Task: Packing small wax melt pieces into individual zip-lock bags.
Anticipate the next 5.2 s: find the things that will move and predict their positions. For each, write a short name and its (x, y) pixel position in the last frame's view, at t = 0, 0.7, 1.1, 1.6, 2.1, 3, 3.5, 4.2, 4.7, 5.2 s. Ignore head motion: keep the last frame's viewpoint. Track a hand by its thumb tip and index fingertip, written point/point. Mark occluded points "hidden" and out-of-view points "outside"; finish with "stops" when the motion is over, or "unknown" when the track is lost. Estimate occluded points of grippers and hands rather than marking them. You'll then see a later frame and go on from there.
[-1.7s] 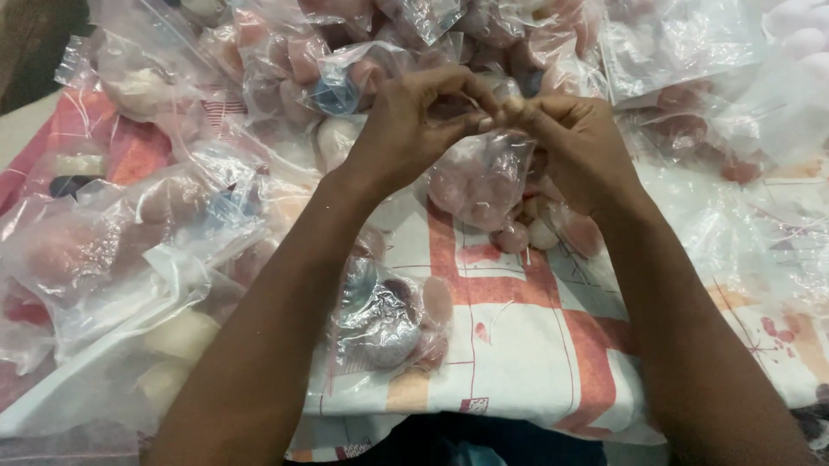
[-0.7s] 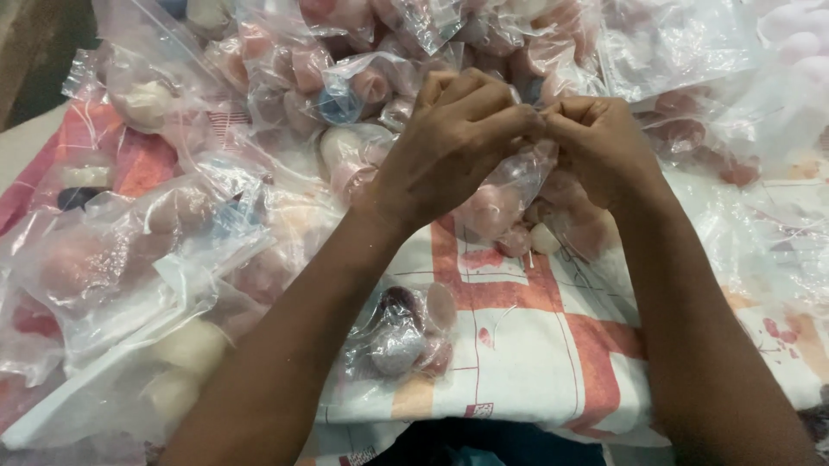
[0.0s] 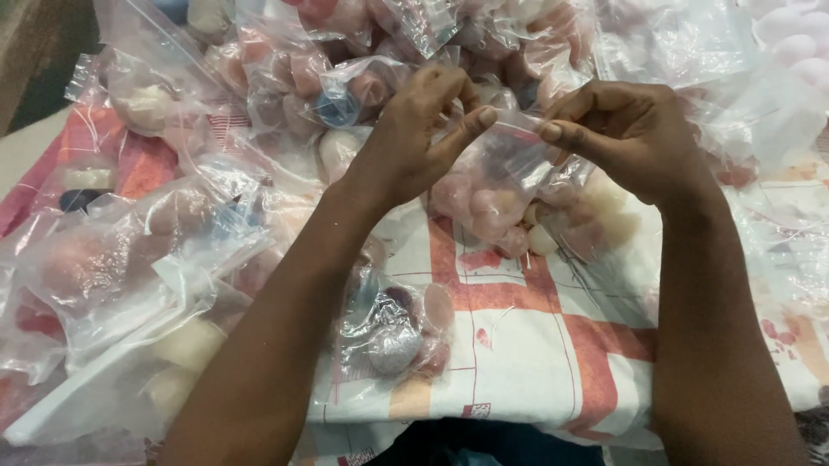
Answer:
small zip-lock bag of pink wax melts: (492, 179) (495, 148) (496, 136) (495, 136) (494, 139) (490, 142) (489, 145) (482, 151) (483, 156) (487, 132)
left hand: (495, 121)/(469, 114) (481, 103)/(473, 67) (467, 85)/(458, 54) (464, 82)/(453, 60) (470, 89)/(462, 70) (479, 95)/(469, 91) (481, 96)/(470, 97) (490, 106)/(480, 102) (493, 114)/(483, 103) (461, 74)/(457, 77)
right hand: (553, 141)/(552, 136) (564, 125)/(566, 113) (567, 93)/(575, 62) (566, 102)/(576, 62) (564, 94)/(573, 74) (550, 96)/(565, 76) (540, 102)/(559, 74) (510, 111)/(537, 89) (508, 114)/(535, 82) (543, 91)/(571, 66)

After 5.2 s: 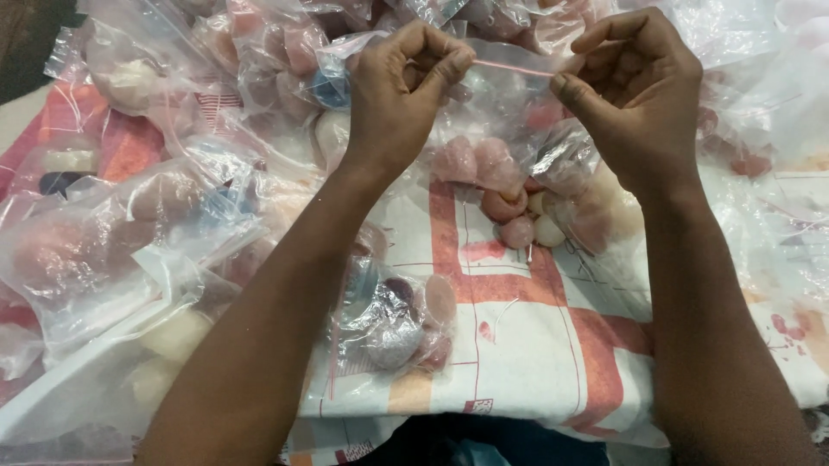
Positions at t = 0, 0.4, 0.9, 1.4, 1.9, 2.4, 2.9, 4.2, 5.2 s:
left hand: (471, 55)/(465, 59) (461, 51)/(453, 59) (469, 60)/(476, 49) (463, 56)/(463, 63) (494, 77)/(481, 46) (478, 65)/(482, 49) (465, 65)/(473, 62) (493, 84)/(487, 61) (493, 89)/(495, 66)
right hand: (556, 76)/(588, 49) (568, 73)/(592, 40) (581, 66)/(577, 62) (582, 67)/(573, 73) (551, 77)/(553, 64) (563, 74)/(559, 61) (573, 72)/(563, 60) (539, 82)/(538, 62) (539, 82)/(539, 66)

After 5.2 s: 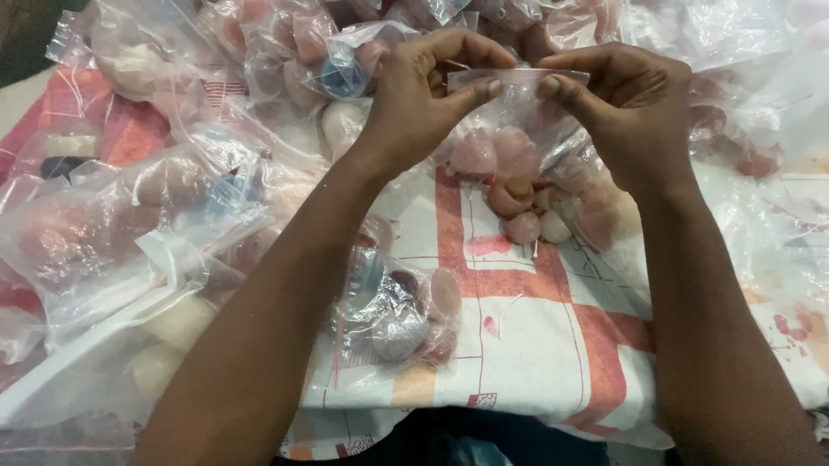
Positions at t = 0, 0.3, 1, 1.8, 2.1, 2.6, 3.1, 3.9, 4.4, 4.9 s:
small zip-lock bag of pink wax melts: (503, 126) (507, 118) (508, 121) (496, 136) (474, 164) (257, 323) (266, 308) (281, 285) hidden hidden
larger clear bag of pink and cream wax melts: (342, 127) (342, 127) (342, 127) (342, 127) (342, 127) (342, 127) (476, 127) (537, 59) (539, 108) (551, 103)
left hand: (503, 87)/(505, 64) (480, 71)/(489, 53) (500, 83)/(484, 67) (489, 97)/(492, 81) (483, 118)/(474, 124) (190, 340)/(235, 333) (467, 171)/(466, 102) (505, 35)/(510, 40) (504, 60)/(490, 64) (502, 39)/(500, 31)
right hand: (549, 81)/(549, 65) (562, 80)/(561, 67) (559, 85)/(562, 75) (564, 87)/(549, 101) (537, 93)/(525, 109) (562, 75)/(553, 79) (474, 143)/(477, 125) (636, 40)/(632, 43) (633, 34)/(629, 39) (645, 42)/(645, 31)

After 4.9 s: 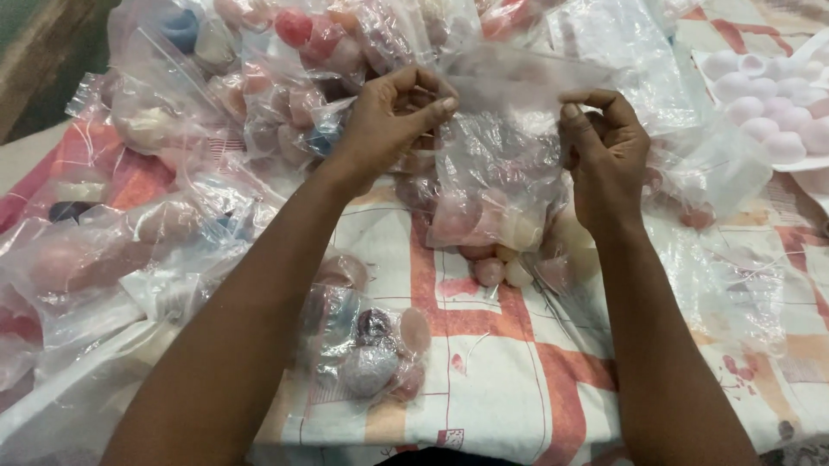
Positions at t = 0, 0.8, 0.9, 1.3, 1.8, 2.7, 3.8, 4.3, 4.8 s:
larger clear bag of pink and cream wax melts: (500, 158) (495, 172) (493, 169) (490, 166) (498, 166) (476, 156) (506, 175) (506, 179) (500, 183)
left hand: (448, 105)/(447, 99) (428, 83)/(434, 96) (447, 100)/(436, 95) (451, 118)/(446, 95) (467, 137)/(465, 81) (468, 136)/(470, 44) (468, 131)/(471, 127) (448, 108)/(457, 99) (453, 122)/(450, 99)
right hand: (569, 109)/(569, 100) (595, 115)/(576, 116) (593, 108)/(578, 116) (564, 123)/(581, 85) (582, 126)/(597, 69) (445, 213)/(528, 112) (550, 136)/(548, 104) (545, 147)/(528, 115) (570, 121)/(565, 105)

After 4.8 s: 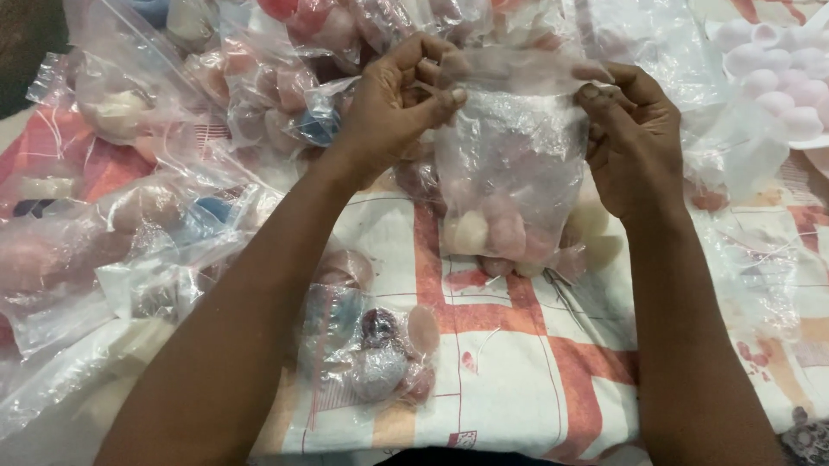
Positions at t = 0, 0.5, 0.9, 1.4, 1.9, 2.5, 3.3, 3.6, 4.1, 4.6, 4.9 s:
larger clear bag of pink and cream wax melts: (510, 162) (517, 172) (514, 172) (511, 174) (509, 181) (506, 183) (495, 182) (480, 191) (473, 183) (476, 188) (473, 191)
left hand: (464, 93)/(462, 67) (465, 96)/(459, 93) (471, 105)/(465, 71) (450, 102)/(456, 82) (441, 92)/(449, 93) (478, 122)/(478, 84) (474, 108)/(468, 101) (471, 121)/(463, 114) (453, 115)/(456, 96) (439, 109)/(445, 103) (453, 114)/(441, 109)
right hand: (590, 92)/(586, 74) (627, 87)/(609, 94) (576, 110)/(581, 72) (586, 106)/(586, 94) (591, 111)/(583, 111) (582, 113)/(579, 115) (522, 237)/(509, 217) (531, 195)/(536, 191) (547, 130)/(541, 121) (563, 136)/(552, 123) (562, 143)/(550, 132)

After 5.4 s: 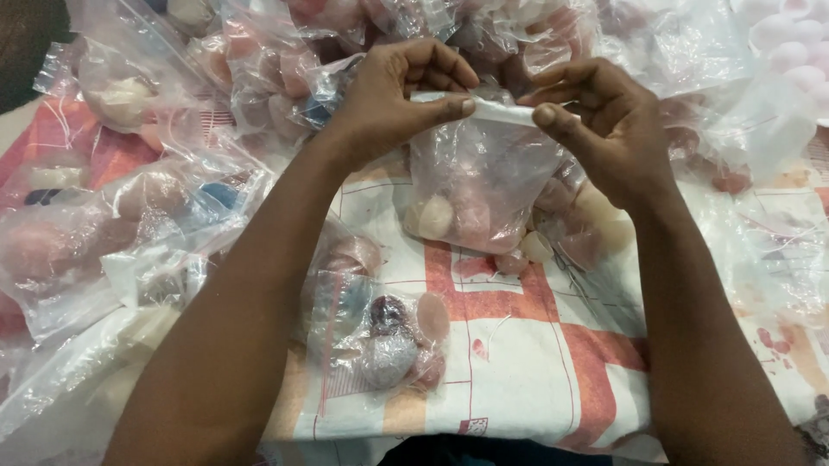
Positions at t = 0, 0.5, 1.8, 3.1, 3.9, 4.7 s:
larger clear bag of pink and cream wax melts: (479, 176) (481, 177) (482, 184) (495, 182) (498, 190) (492, 196)
left hand: (472, 108)/(469, 82) (463, 107)/(463, 90) (439, 118)/(454, 112) (480, 143)/(478, 132) (461, 142)/(466, 125) (472, 170)/(481, 140)
right hand: (540, 112)/(540, 90) (538, 130)/(537, 105) (520, 146)/(520, 122) (543, 135)/(537, 128) (558, 141)/(550, 131) (529, 157)/(521, 136)

